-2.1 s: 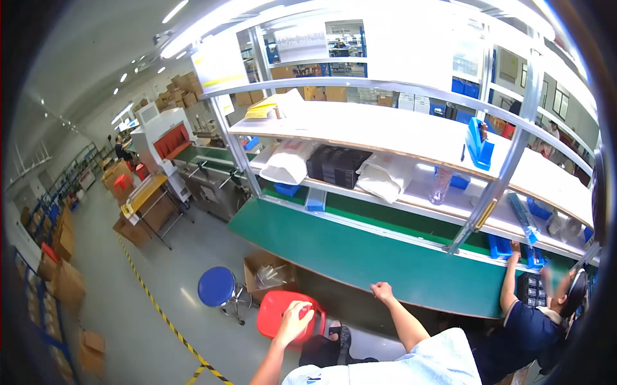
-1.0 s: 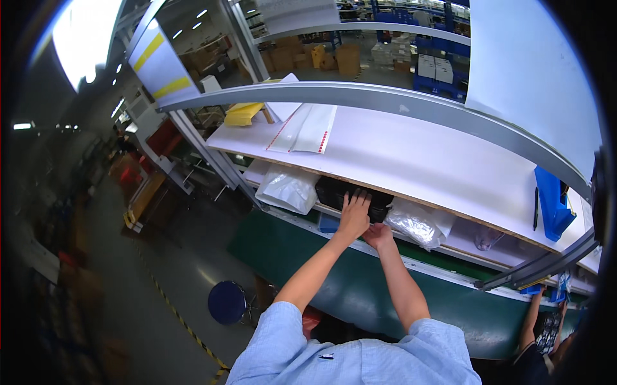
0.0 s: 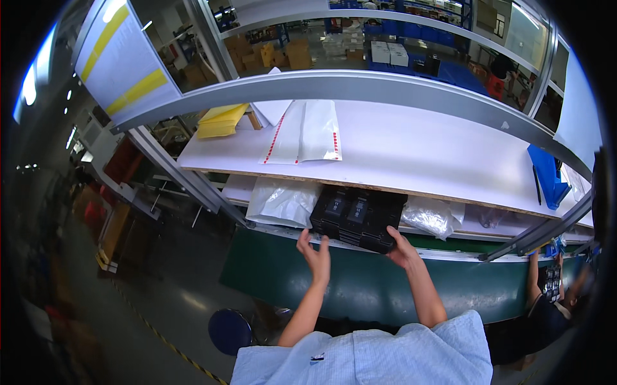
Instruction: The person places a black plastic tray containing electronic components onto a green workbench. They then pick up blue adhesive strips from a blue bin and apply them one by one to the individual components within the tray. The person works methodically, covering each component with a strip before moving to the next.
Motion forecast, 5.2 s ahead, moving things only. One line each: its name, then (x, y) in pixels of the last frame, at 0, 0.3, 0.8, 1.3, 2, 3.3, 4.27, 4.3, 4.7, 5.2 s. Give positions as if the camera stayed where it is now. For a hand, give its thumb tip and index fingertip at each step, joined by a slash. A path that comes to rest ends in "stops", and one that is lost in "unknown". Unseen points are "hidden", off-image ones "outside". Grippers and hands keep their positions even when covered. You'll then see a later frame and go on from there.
black battery tray with white label: (360, 209) (359, 216) (352, 228) (345, 236) (337, 248) (363, 297) (368, 290) (367, 290) (349, 275) (347, 276)
stack of black battery trays: (356, 228) (355, 232) (351, 240) (345, 246) (339, 258) (365, 301) (365, 294) (364, 295) (346, 279) (350, 283)
left hand: (326, 238)/(306, 229) (318, 241)/(328, 239) (326, 258)/(326, 255) (313, 271)/(311, 264) (304, 297)/(298, 282) (374, 337)/(373, 332) (314, 274)/(309, 279) (312, 277)/(307, 283) (295, 277)/(293, 282) (317, 372)/(318, 377)
right hand: (389, 228)/(380, 230) (383, 245)/(378, 244) (373, 272)/(370, 266) (402, 217)/(383, 225) (390, 245)/(386, 241) (369, 258)/(370, 262) (407, 292)/(388, 290) (407, 287)/(388, 287) (393, 249)/(378, 256) (408, 333)/(403, 332)

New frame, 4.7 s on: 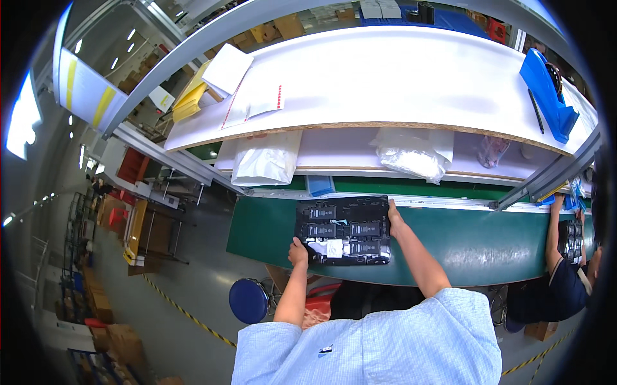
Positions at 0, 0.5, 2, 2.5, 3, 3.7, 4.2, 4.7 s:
black battery tray with white label: (342, 230) (341, 230) (341, 230) (341, 230) (341, 230) (348, 227) (322, 235) (316, 226)
left hand: (294, 237)/(296, 243) (331, 336)/(333, 341) (306, 254)/(302, 258) (309, 262)/(306, 264) (312, 291)/(323, 284) (309, 233)/(300, 218) (284, 265)/(284, 243) (290, 263)/(286, 240)
right hand: (392, 199)/(379, 209) (414, 293)/(410, 292) (380, 279)/(385, 271) (383, 295)/(389, 289) (398, 239)/(405, 236) (394, 218)/(393, 221) (377, 201)/(377, 201) (376, 162)/(383, 153)

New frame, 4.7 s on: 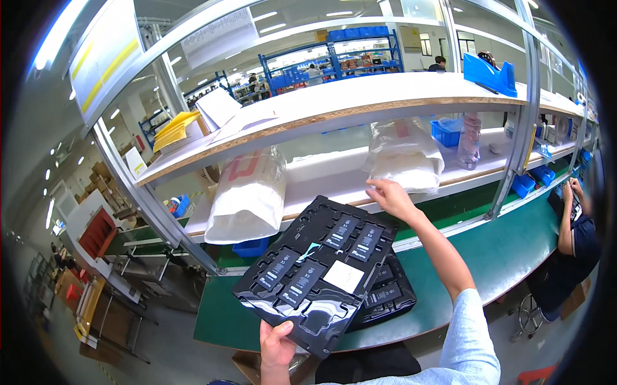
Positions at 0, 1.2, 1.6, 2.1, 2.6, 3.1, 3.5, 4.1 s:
black battery tray with white label: (318, 270) (312, 215) (338, 190) (344, 183) stops
stack of black battery trays: (371, 291) (371, 291) (371, 291) (371, 291) (341, 289) (352, 297) stops
left hand: (289, 325)/(279, 298) (313, 265)/(300, 251) (350, 211)/(336, 202) (369, 227)/(364, 241) (302, 269)/(306, 270) (302, 262)/(295, 254) (307, 263)/(301, 249) (312, 259)/(312, 253)
right hand: (368, 195)/(372, 187) (409, 189)/(416, 186) (414, 188)/(420, 188) (396, 239)/(400, 238) (394, 248)/(393, 251) (376, 239)/(381, 241) (324, 255)/(331, 251) (325, 249)/(329, 249)

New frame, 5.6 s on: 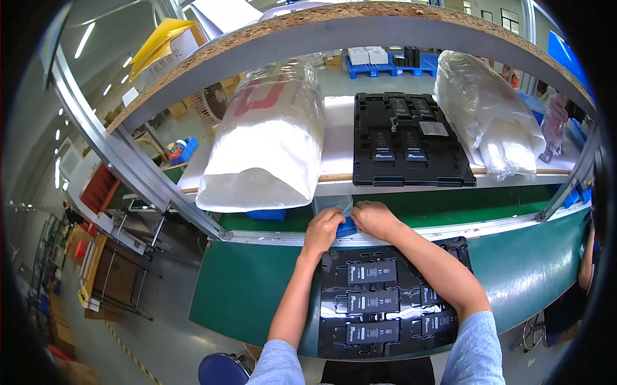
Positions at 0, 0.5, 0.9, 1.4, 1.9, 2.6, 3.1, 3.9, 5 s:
clear pack of blue film sheets: (339, 217) (339, 216) (339, 216) (338, 216) (338, 215) (340, 213) (335, 215) (334, 215) (329, 202)
long sheet of blue adhesive films: hidden hidden hidden hidden hidden hidden (340, 234) (341, 229) (316, 232)
left hand: (337, 223)/(340, 221) (337, 232)/(337, 223) (337, 230)/(337, 223) (338, 230)/(336, 224) (334, 229)/(332, 227) (335, 225)/(334, 223) (331, 223)/(333, 216) (323, 236)/(322, 242) (331, 235)/(330, 236)
right hand: (353, 219)/(359, 217) (355, 217)/(359, 216) (356, 217)/(361, 216) (354, 217)/(359, 216) (351, 216)/(357, 215) (349, 216)/(351, 215) (338, 219)/(337, 202) (343, 218)/(348, 215) (340, 237)/(341, 230)

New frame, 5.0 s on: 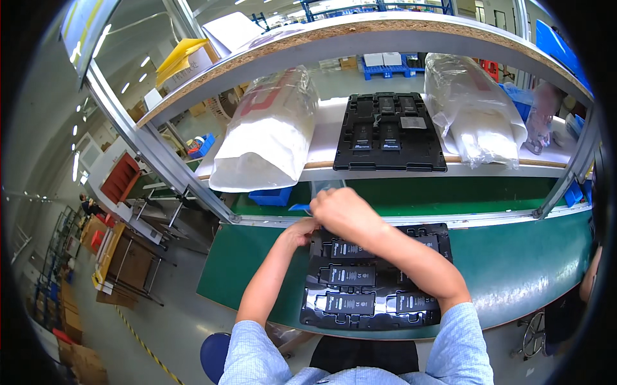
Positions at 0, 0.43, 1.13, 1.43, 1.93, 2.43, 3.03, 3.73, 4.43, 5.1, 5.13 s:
clear pack of blue film sheets: (328, 191) (334, 201) (332, 199) (334, 202) (328, 206) (336, 204) stops
long sheet of blue adhesive films: (307, 209) (363, 200) (401, 195) (376, 191) (349, 190) (343, 199) (341, 202) stops
blue film backing piece: hidden hidden hidden hidden hidden hidden hidden (347, 196) (390, 192) (389, 198) (389, 197)
left hand: (330, 220)/(329, 222) (332, 218)/(332, 220) (333, 212)/(312, 202) (335, 213)/(330, 201) (339, 216)/(339, 207) (338, 209)/(331, 202) (339, 212)/(334, 202) (339, 211)/(327, 194) (338, 212)/(330, 198) (322, 243)/(321, 227) (323, 243)/(323, 227)
right hand: (327, 214)/(327, 208) (396, 196)/(392, 184) (448, 198)/(446, 200) (420, 197)/(421, 198) (358, 195)/(359, 194) (361, 200)/(378, 201) (353, 200)/(360, 204) (358, 196)/(361, 197) (392, 164)/(391, 167) (403, 199)/(404, 199) (402, 200)/(403, 201)

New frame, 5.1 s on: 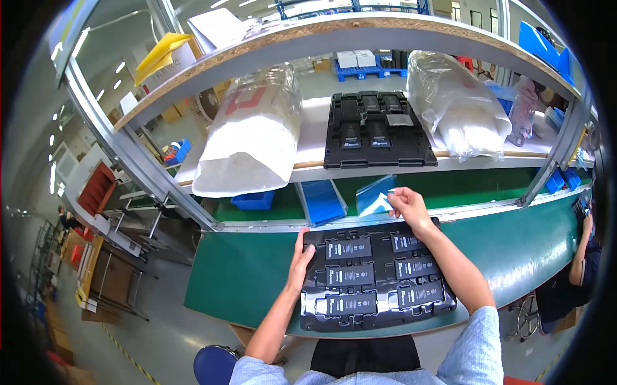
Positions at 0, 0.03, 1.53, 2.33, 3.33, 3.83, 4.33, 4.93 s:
stack of black battery trays: (376, 274) (376, 274) (393, 279) stops
blue film backing piece: (375, 195) (375, 195) (371, 231) (363, 228) (301, 218) (311, 223) (314, 229) (314, 228)
blue adhesive strip: hidden hidden (381, 241) (382, 238) (390, 219) (371, 253) stops
left hand: (311, 246)/(307, 230) (312, 247)/(308, 230) (373, 246)/(376, 238) (370, 241)/(359, 250) (339, 241)/(334, 222) (333, 262)/(335, 249) (340, 273)/(339, 262) (340, 272)/(339, 261)
right hand: (389, 195)/(390, 196) (388, 197)/(389, 198) (397, 242)/(400, 243) (397, 240)/(398, 235) (407, 218)/(406, 227) (388, 246)/(390, 253) stops

